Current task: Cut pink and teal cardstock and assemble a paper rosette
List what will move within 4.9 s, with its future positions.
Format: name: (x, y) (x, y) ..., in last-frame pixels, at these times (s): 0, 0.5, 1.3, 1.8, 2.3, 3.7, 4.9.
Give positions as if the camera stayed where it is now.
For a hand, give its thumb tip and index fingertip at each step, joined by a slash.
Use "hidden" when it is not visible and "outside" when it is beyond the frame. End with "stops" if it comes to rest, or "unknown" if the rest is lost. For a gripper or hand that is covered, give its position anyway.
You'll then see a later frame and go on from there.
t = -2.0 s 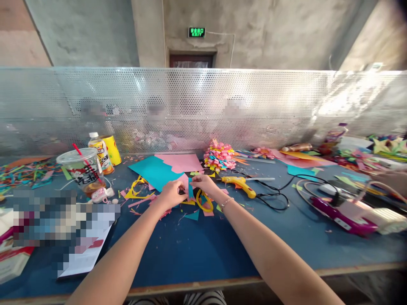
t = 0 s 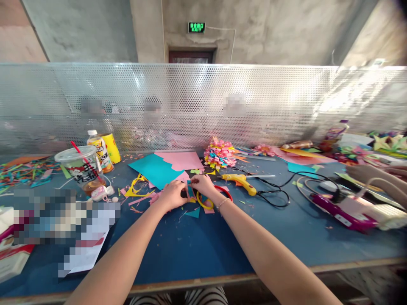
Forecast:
left hand: (189, 199)/(188, 194) (191, 200)/(188, 194) (189, 198)/(187, 194) (188, 199)/(186, 193) (183, 194)/(184, 188) (181, 190)/(187, 185) (181, 191)/(186, 185)
right hand: (190, 185)/(190, 184) (190, 185)/(190, 183) (191, 183)/(189, 181) (192, 182)/(188, 184) (200, 180)/(197, 181) (201, 193)/(190, 195) (199, 190)/(191, 195)

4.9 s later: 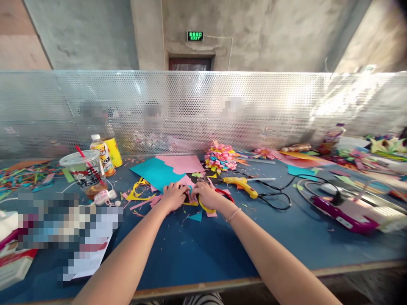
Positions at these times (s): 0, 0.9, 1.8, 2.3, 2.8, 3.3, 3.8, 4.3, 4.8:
pink paper strip with teal stripe: (189, 193) (191, 190) (190, 182) (190, 183) (193, 179) (201, 179) (202, 181) (201, 181) (194, 187)
left hand: (183, 194)/(188, 188) (183, 193)/(187, 188) (186, 187)/(186, 186) (184, 185)/(185, 190) (183, 179)/(183, 184) (175, 178)/(170, 178) (181, 218)/(173, 187) (169, 233)/(162, 200) (173, 231)/(165, 195)
right hand: (201, 194)/(193, 198) (195, 189)/(193, 182) (196, 179)/(200, 186) (195, 178)/(198, 185) (199, 177)/(201, 184) (208, 174)/(210, 180) stops

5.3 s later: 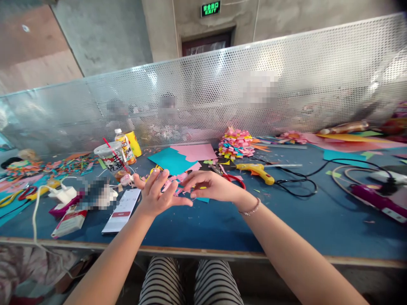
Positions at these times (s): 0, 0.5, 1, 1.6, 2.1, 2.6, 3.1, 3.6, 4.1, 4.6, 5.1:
left hand: (186, 199)/(174, 180) (195, 189)/(190, 169) (197, 180)/(196, 165) (194, 182)/(192, 168) (194, 181)/(192, 169) (192, 180)/(189, 169) stops
right hand: (191, 196)/(184, 192) (195, 186)/(193, 187) (199, 177)/(196, 180) (196, 178)/(194, 181) (196, 177)/(195, 180) (198, 175)/(195, 178) (196, 179)/(193, 181) stops

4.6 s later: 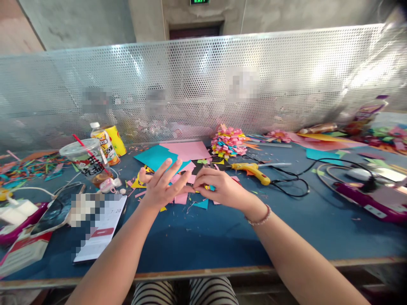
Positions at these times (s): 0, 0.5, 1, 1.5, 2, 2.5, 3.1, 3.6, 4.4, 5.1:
pink paper strip with teal stripe: (183, 192) (183, 192) (183, 194) (182, 195) (182, 193) (181, 201) (183, 222) stops
left hand: (192, 189)/(190, 174) (192, 188)/(188, 174) (192, 192)/(191, 173) (192, 188)/(191, 171) (191, 184)/(185, 165) (183, 174)/(179, 193) (183, 178)/(181, 195) unknown
right hand: (197, 188)/(194, 190) (200, 186)/(194, 189) (197, 187)/(194, 192) (197, 186)/(195, 191) (199, 183)/(197, 186) (195, 179)/(193, 181) (192, 185)/(187, 185) (195, 185)/(190, 188) (196, 182)/(190, 183) (199, 180)/(195, 185)

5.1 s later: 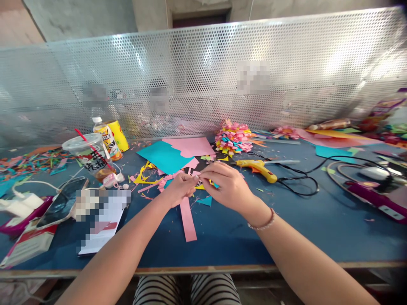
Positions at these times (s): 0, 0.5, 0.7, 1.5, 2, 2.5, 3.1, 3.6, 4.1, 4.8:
pink paper strip with teal stripe: (188, 219) (188, 219) (188, 219) (188, 219) (188, 219) (188, 219) (183, 212) (194, 191) (197, 181) (183, 176)
left hand: (199, 175)/(186, 188) (200, 174)/(186, 187) (200, 174)/(186, 187) (199, 175)/(186, 189) (174, 176)/(180, 198) (188, 175)/(186, 179) (175, 165)/(178, 158) (182, 172)/(185, 172) (193, 172)/(191, 172) (190, 172)/(188, 174)
right hand: (204, 177)/(200, 181) (207, 175)/(200, 179) (207, 174)/(201, 178) (206, 175)/(201, 177) (210, 172)/(204, 174) (205, 186)/(192, 186) (185, 199)/(178, 200) (199, 179)/(195, 183) (202, 170)/(199, 173) (191, 168)/(196, 167)

